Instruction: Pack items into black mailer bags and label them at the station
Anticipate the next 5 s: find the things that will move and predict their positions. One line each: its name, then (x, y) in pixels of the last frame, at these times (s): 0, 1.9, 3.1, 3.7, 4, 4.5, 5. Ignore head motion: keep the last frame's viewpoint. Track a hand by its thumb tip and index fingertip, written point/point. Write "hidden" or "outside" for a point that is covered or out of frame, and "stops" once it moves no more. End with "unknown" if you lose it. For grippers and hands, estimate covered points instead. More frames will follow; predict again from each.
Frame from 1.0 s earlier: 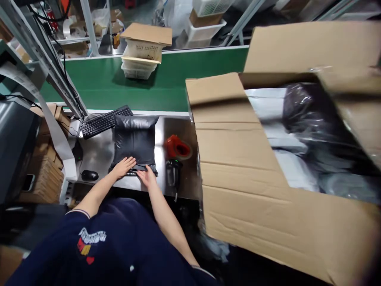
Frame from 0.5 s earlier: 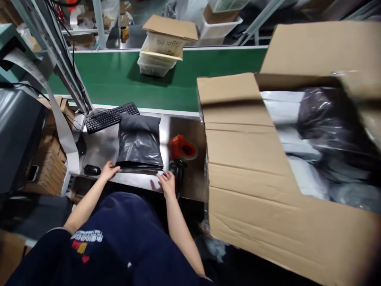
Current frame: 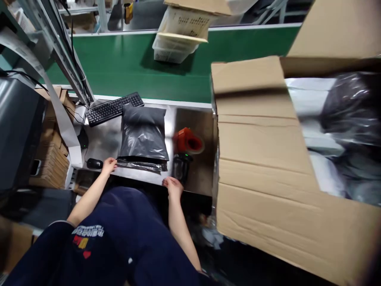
black mailer bag: (143, 137) (145, 137) (149, 128) (147, 129) (147, 132) stops
left hand: (120, 160)/(116, 162) (115, 155)/(126, 155) (125, 145)/(121, 151) (112, 144)/(111, 144) (136, 152)/(136, 144) (124, 154)/(125, 154) (121, 157)/(125, 160)
right hand: (166, 174)/(169, 177) (181, 180)/(178, 173) (168, 153)/(171, 164) (171, 150)/(173, 152) (139, 149)/(141, 141) (164, 166)/(161, 163) (166, 165)/(161, 164)

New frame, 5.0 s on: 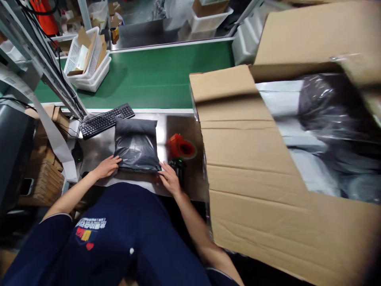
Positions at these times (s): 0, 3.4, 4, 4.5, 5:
white shipping label: hidden hidden (104, 107) (156, 155) (140, 142)
left hand: (115, 169)/(119, 171) outside/(0, 76) (110, 124)/(110, 125) (134, 184)/(135, 181) (115, 178)/(117, 177)

